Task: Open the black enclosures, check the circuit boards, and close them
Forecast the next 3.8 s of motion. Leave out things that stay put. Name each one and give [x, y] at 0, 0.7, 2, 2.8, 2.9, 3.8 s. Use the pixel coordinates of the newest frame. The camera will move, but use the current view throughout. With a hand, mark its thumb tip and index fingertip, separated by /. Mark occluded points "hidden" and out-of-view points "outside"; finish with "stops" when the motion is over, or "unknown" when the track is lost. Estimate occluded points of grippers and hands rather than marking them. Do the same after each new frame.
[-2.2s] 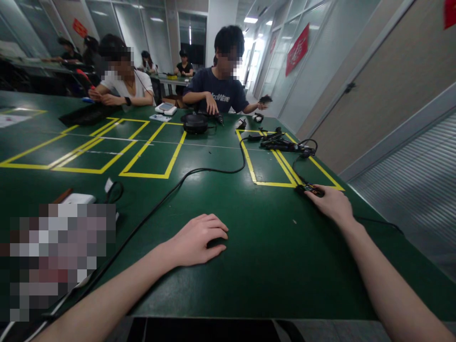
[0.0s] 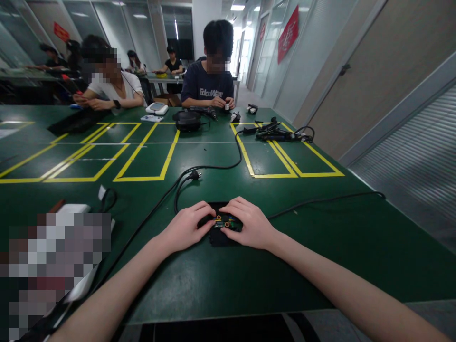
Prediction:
black enclosure lid: [217, 205] [217, 205] [217, 205] [223, 212] [224, 214] [226, 225]
left hand: [213, 221]/[216, 221] [206, 224]/[208, 227] [213, 225]/[206, 235] [217, 236]/[212, 230] [216, 234]/[212, 224] [214, 235]/[216, 227]
right hand: [222, 229]/[218, 216] [239, 223]/[238, 224] [236, 233]/[238, 231] [233, 212]/[234, 206] [233, 213]/[234, 207] [239, 237]/[233, 225]

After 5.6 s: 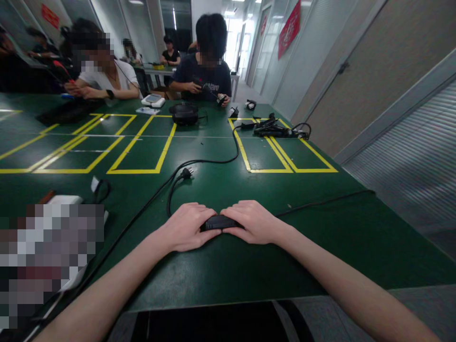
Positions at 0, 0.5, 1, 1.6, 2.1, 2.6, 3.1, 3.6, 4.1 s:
black enclosure lid: [219, 220] [223, 221] [222, 219] [227, 225] [307, 144] [312, 165] [313, 168] [318, 168] hidden
black enclosure base: [219, 227] [223, 228] [222, 226] [227, 231] [305, 148] [311, 169] [312, 172] hidden hidden
left hand: [220, 231]/[212, 227] [222, 231]/[222, 216] [222, 226]/[219, 213] [221, 231]/[223, 218] [220, 226]/[227, 217] [220, 226]/[224, 223] stops
right hand: [221, 230]/[223, 222] [221, 233]/[226, 221] [225, 225]/[223, 217] [225, 239]/[231, 225] [307, 144]/[324, 149] [310, 171]/[318, 169] [309, 173]/[317, 169] [323, 172]/[325, 165] [309, 171]/[316, 165]

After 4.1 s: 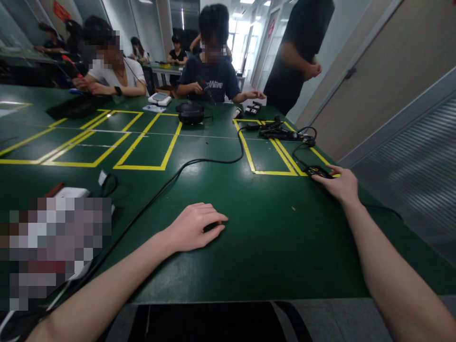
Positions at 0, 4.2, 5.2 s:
green circuit board with black power cord: [319, 173] hidden [227, 224]
left hand: [223, 226]/[227, 224] [225, 228]/[227, 228] [227, 249]/[226, 220]

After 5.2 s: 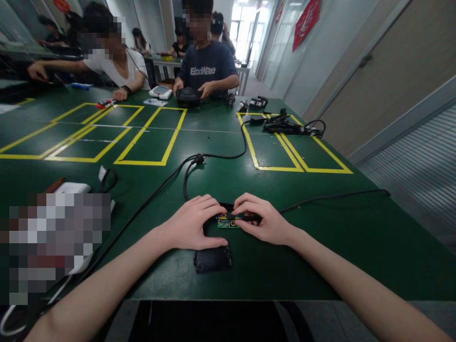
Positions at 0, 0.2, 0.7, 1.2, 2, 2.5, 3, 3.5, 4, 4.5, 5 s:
green circuit board with black power cord: [228, 221] [228, 222] [229, 218] [226, 211] [224, 212] [224, 210] [226, 205] [228, 223] [230, 216] stops
black enclosure base: [213, 259] [213, 259] [213, 260] [226, 229] [226, 229] [226, 229] [226, 229] [226, 229] [226, 229] [230, 220] [229, 220]
left hand: [228, 246]/[227, 217] [227, 248]/[228, 217] [222, 222]/[226, 214] [220, 217]/[224, 208] [229, 223]/[226, 206] [224, 216]/[228, 203] [208, 203]/[210, 204] [207, 219]/[209, 221] [210, 215]/[213, 217] [212, 212]/[215, 214] [212, 211]/[212, 217]
right hand: [235, 221]/[233, 219] [236, 226]/[236, 222] [228, 270]/[223, 251] [237, 221]/[235, 211] [234, 213]/[233, 212] [235, 210]/[233, 210] [237, 205]/[238, 208] [242, 219]/[239, 224] [244, 213]/[243, 213] [243, 213]/[244, 213] [240, 221]/[246, 218]

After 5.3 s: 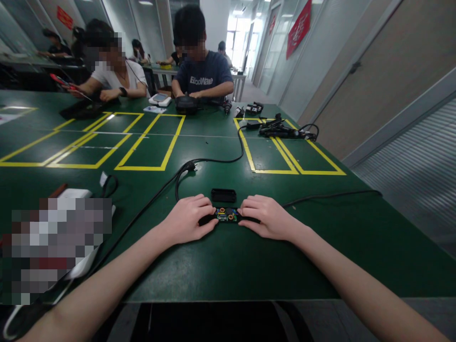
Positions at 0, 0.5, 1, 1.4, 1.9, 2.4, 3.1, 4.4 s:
black enclosure lid: [224, 195] [223, 196] [226, 201] [226, 202] [227, 203] [228, 207] [228, 212] [230, 218]
left hand: [215, 219]/[213, 219] [217, 223]/[220, 200] [216, 225]/[222, 211] [216, 225]/[221, 197] [216, 225]/[223, 192] [216, 225]/[224, 207] [218, 222]/[220, 214] [228, 226]/[225, 215]
right hand: [239, 222]/[242, 221] [237, 201]/[229, 194] [238, 204]/[232, 197] [238, 205]/[230, 198] [238, 207]/[232, 199] [238, 214]/[233, 208] [236, 225]/[225, 209] [232, 227]/[228, 217]

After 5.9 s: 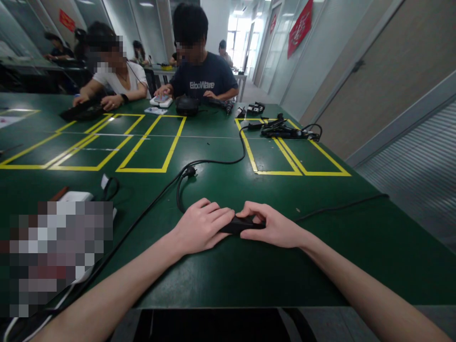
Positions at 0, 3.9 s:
black enclosure base: [237, 230] [303, 179]
left hand: [232, 230]/[232, 218] [228, 233]/[232, 229]
right hand: [238, 239]/[242, 224] [301, 180]/[306, 178]

